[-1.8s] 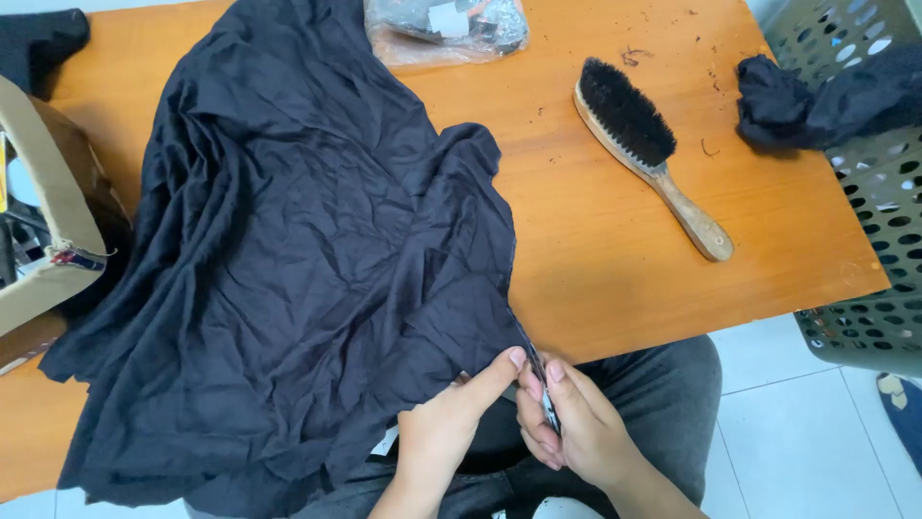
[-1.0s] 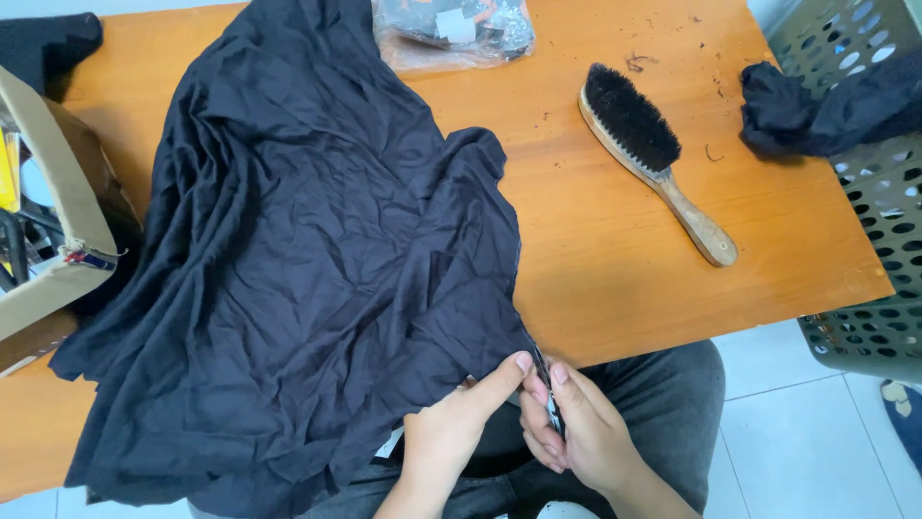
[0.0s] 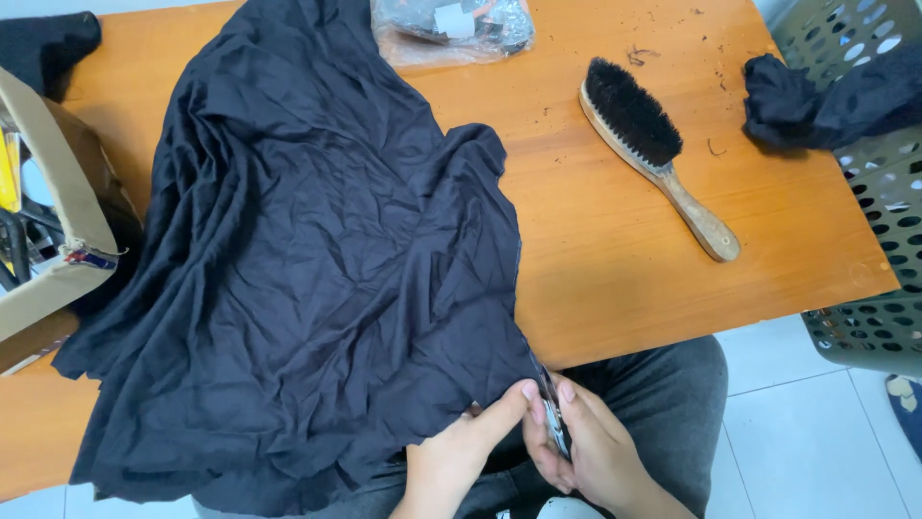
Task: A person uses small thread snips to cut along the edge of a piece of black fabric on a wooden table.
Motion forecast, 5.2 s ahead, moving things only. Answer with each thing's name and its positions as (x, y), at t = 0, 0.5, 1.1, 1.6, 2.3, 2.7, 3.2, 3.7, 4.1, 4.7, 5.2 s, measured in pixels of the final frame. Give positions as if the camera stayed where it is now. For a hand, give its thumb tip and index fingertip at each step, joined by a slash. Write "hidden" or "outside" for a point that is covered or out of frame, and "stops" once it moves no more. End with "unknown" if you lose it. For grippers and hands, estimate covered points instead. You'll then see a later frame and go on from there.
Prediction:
small thread snips: (553, 415) (555, 451) (556, 468) (557, 469) (565, 466) (564, 463) (562, 461) stops
left hand: (529, 384)/(504, 361) (530, 419)/(513, 402) (536, 446)/(516, 418) (536, 444)/(519, 435) (544, 437)/(545, 461) (540, 429)/(548, 467) (532, 423)/(536, 453) (533, 424)/(537, 454) (533, 423)/(534, 453) (535, 426)/(545, 449) (533, 424)/(536, 447)
right hand: (553, 380)/(538, 427) (552, 408)/(532, 478) (551, 425)/(534, 498) (555, 434)/(545, 502) (568, 429)/(538, 486) (565, 427)/(541, 480) (561, 423)/(548, 479) (563, 423)/(551, 476) (565, 421)/(551, 474) (561, 422)/(549, 471) (562, 418)/(547, 467)

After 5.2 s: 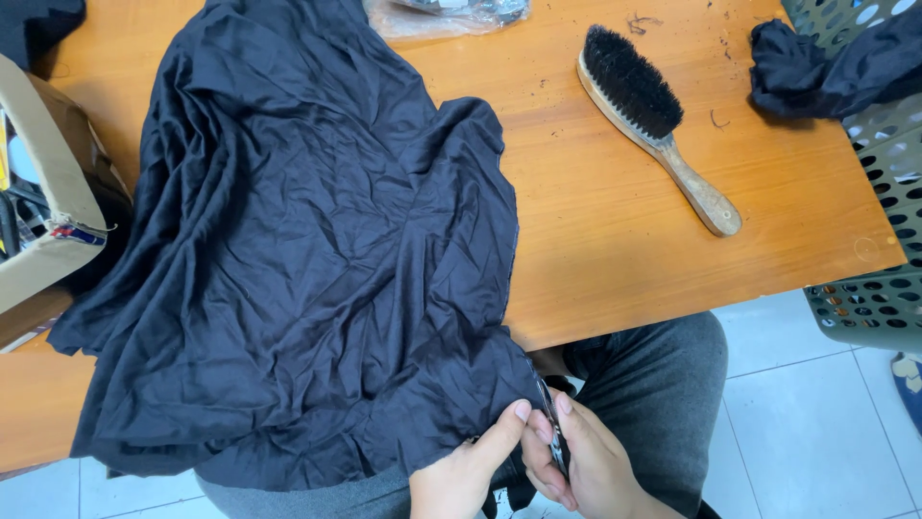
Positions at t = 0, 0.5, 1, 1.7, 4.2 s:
large black fabric piece: (316, 238) (316, 235) (316, 238) (310, 241) (299, 213)
small thread snips: (555, 428) (551, 426) (550, 423) (596, 367) (564, 375)
left hand: (525, 397)/(529, 419) (527, 403)/(527, 419) (522, 402)/(515, 404) (530, 428)/(526, 427) (481, 412)/(544, 374)
right hand: (557, 393)/(542, 442) (552, 392)/(537, 451) (558, 389)/(538, 455) (572, 371)/(552, 388) (528, 382)/(536, 385)

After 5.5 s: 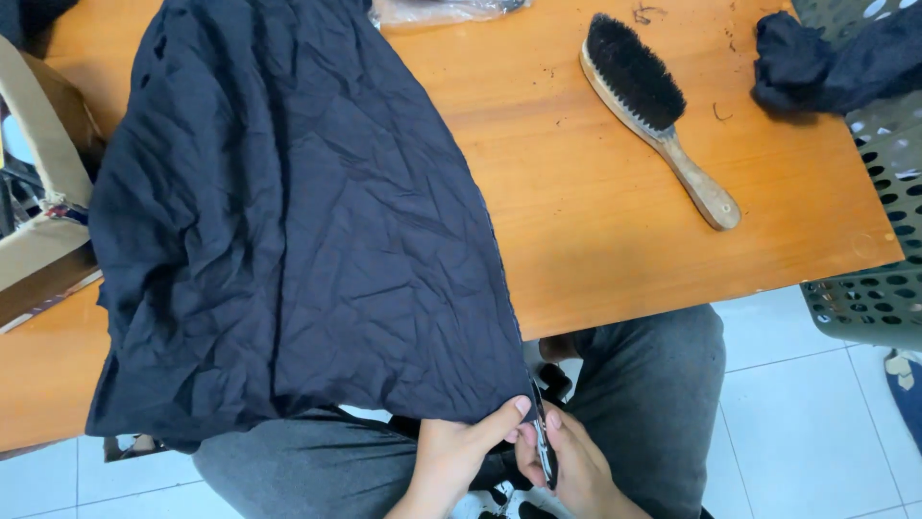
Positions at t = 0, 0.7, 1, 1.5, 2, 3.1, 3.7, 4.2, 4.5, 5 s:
left hand: (520, 400)/(501, 371) (519, 403)/(507, 398) (518, 401)/(511, 410) (519, 401)/(514, 410) (521, 405)/(516, 414) (518, 410)/(509, 420) (518, 411)/(517, 418) (514, 414)/(502, 402) (515, 412)/(509, 423) (514, 414)/(514, 423)
right hand: (547, 409)/(512, 447) (545, 406)/(520, 452) (545, 404)/(531, 467) (542, 405)/(524, 466) (542, 404)/(536, 475) (542, 397)/(531, 475) (537, 401)/(517, 460) (542, 399)/(506, 465) (540, 400)/(531, 483) (535, 398)/(516, 462)

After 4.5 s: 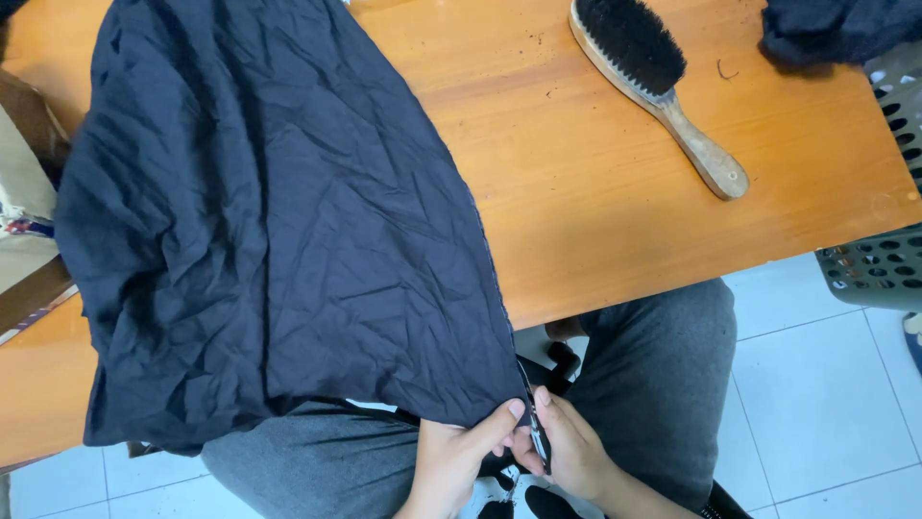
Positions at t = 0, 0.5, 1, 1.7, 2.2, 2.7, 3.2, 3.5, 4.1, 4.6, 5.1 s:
left hand: (516, 401)/(511, 412) (516, 403)/(516, 411) (515, 402)/(514, 422) (515, 403)/(515, 414) (517, 407)/(512, 418) (519, 409)/(513, 421) (520, 412)/(499, 365) (524, 411)/(518, 395) (509, 381)/(461, 338) stops
right hand: (541, 388)/(535, 471) (536, 386)/(520, 451) (537, 388)/(535, 471) (536, 393)/(516, 459) (538, 391)/(518, 463) (536, 394)/(506, 452) (536, 391)/(524, 459) (540, 389)/(524, 453) (545, 389)/(534, 439) (540, 395)/(529, 445) (537, 396)/(534, 467)

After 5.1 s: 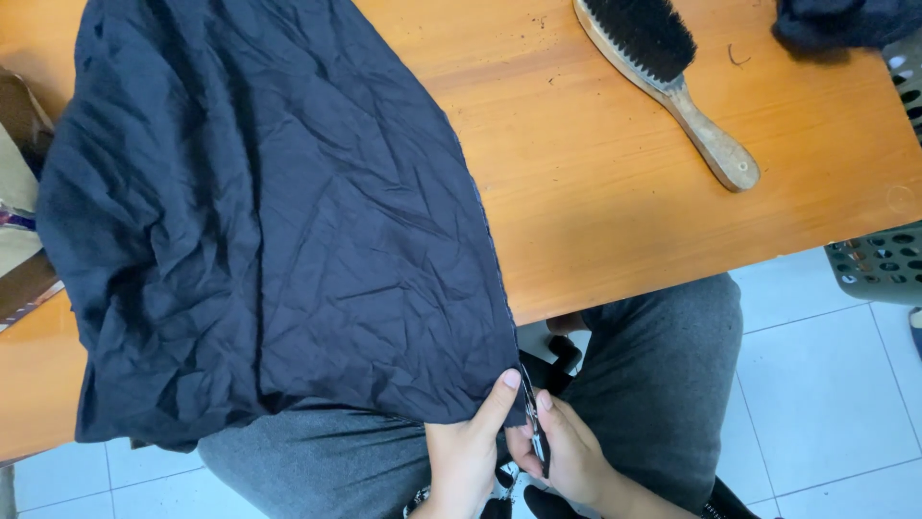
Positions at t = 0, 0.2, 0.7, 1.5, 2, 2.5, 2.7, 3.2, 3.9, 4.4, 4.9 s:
left hand: (510, 373)/(459, 336) (513, 374)/(488, 360) (512, 376)/(472, 341) (513, 377)/(480, 347) (515, 380)/(477, 341) (516, 382)/(490, 349) (516, 381)/(508, 380) (515, 382)/(486, 346) (515, 384)/(486, 348) (515, 385)/(482, 347) (513, 382)/(521, 415)
right hand: (536, 393)/(533, 465) (539, 393)/(527, 448) (537, 393)/(533, 461) (537, 393)/(531, 463) (540, 387)/(532, 453) (539, 390)/(530, 440) (544, 385)/(531, 432) (538, 380)/(529, 437) (537, 383)/(528, 434) (540, 382)/(528, 433) (540, 375)/(536, 449)

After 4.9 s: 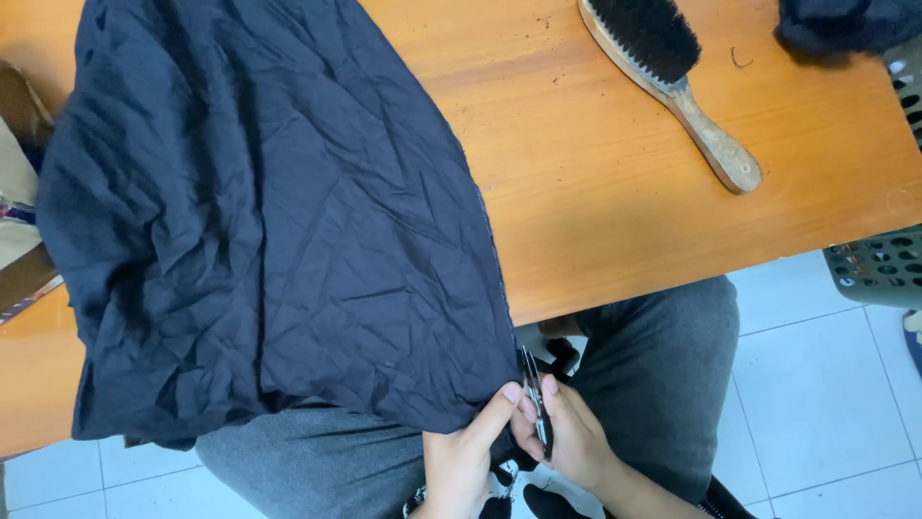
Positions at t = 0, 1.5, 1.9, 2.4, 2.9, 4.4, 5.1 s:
small thread snips: (537, 402) (531, 398) (531, 395) (530, 396) (531, 393) (526, 381) (523, 376)
left hand: (516, 381)/(524, 413) (518, 405)/(499, 365) (518, 405)/(491, 361) (519, 408)/(500, 366) (519, 407)/(492, 360) (524, 413)/(519, 394) (527, 416)/(515, 381)
right hand: (542, 374)/(538, 447) (536, 368)/(483, 382) (542, 369)/(504, 405) (535, 366)/(484, 389) (540, 362)/(490, 373) (538, 354)/(484, 362) (531, 355)/(477, 359)

